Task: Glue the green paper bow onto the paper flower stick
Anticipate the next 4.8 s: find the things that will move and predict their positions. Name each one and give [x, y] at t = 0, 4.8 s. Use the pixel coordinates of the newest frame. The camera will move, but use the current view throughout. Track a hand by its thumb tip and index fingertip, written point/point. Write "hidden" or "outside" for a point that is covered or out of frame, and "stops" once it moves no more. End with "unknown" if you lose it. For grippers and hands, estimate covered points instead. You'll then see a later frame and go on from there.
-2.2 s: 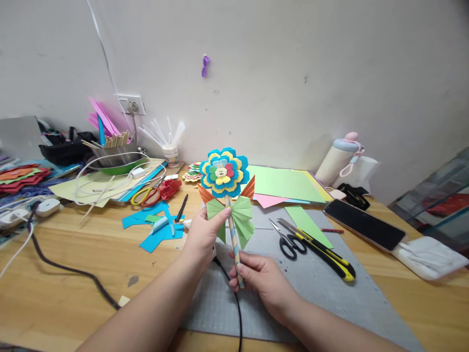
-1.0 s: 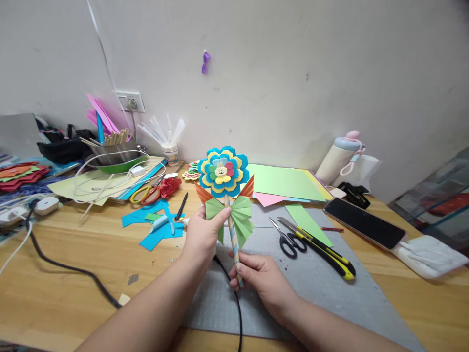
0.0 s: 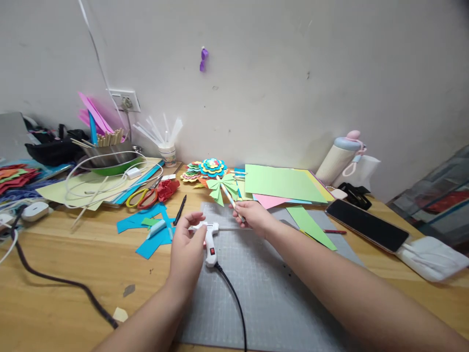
paper flower on a stick with green bow: [219, 181] [207, 174]
left hand: [207, 223]/[202, 215] [183, 305]/[184, 290]
right hand: [231, 204]/[229, 206] [228, 233]/[228, 234]

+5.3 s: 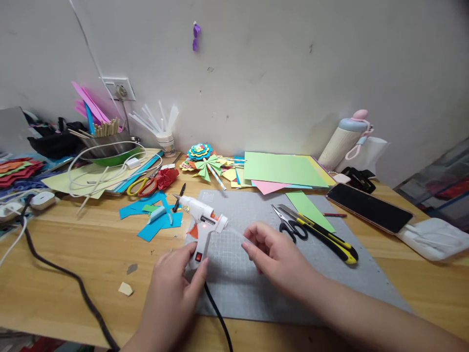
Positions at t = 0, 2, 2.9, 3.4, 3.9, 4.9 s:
white hot glue gun: [204, 221] hidden [90, 231] stops
pale yellow paper strip: hidden hidden hidden [246, 175] [249, 176] [216, 252]
left hand: [206, 261]/[202, 251] [128, 234]/[138, 212] [231, 177]/[232, 172] [244, 179]/[243, 172] [249, 183]/[250, 177] [199, 288]/[208, 281]
right hand: [243, 245]/[247, 248] [247, 187]/[246, 173] [249, 182]/[250, 178] [251, 178]/[251, 175] [252, 173]/[252, 172] [231, 324]/[215, 281]

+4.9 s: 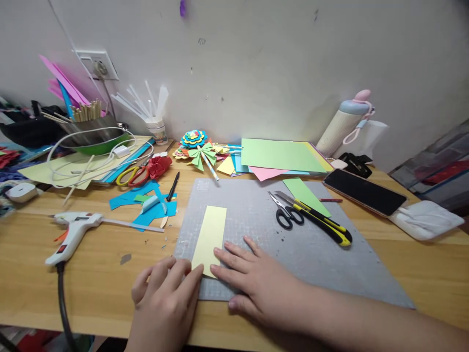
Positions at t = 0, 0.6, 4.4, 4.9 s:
pale yellow paper strip: [210, 241] [193, 245] [194, 253] [196, 255]
left hand: [193, 277]/[202, 270] [172, 313]/[181, 282] unknown
right hand: [226, 310]/[210, 269] [208, 316]/[193, 276] [198, 230]/[202, 235] [201, 228]/[212, 233]

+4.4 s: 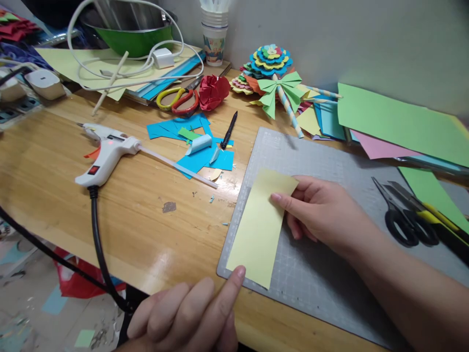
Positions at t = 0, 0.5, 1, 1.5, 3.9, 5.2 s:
red pencil: outside outside outside outside hidden [264, 214]
right hand: [270, 197]/[275, 206] [269, 195]/[285, 207] stops

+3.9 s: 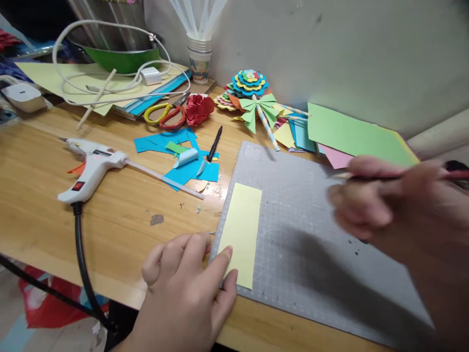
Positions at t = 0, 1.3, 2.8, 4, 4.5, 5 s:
pale yellow paper strip: [240, 233] [240, 233] [240, 233] [311, 243] [309, 241] [303, 242]
red pencil: hidden [240, 225] [307, 192] [348, 203] stops
left hand: [225, 268]/[230, 255] [226, 270]/[225, 268] [228, 286]/[231, 255] [297, 302]/[294, 261] [289, 282]/[287, 258] [287, 277]/[277, 249]

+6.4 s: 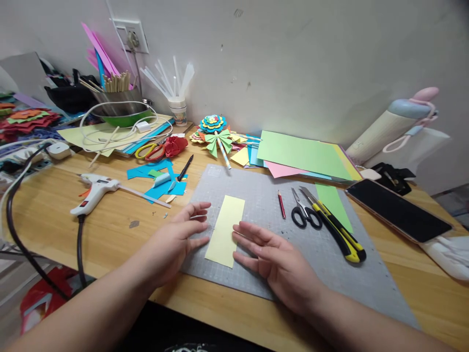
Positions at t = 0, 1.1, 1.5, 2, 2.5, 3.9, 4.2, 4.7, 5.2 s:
pale yellow paper strip: [225, 230] [215, 210] [232, 232] [235, 220] [236, 217] stops
left hand: [209, 222]/[213, 206] [204, 214]/[207, 209] [242, 270]/[246, 265] [239, 232]/[240, 236] [238, 216]/[241, 210] [236, 226]/[239, 235] [237, 228]/[240, 236] [236, 227]/[241, 231] [238, 229]/[244, 226]
right hand: [252, 246]/[239, 226] [268, 240]/[262, 228] [257, 260]/[240, 236] [256, 227]/[243, 204] [263, 234]/[243, 215] [263, 235]/[240, 214] [264, 235]/[241, 214] [265, 234]/[243, 212] [261, 228]/[243, 209]

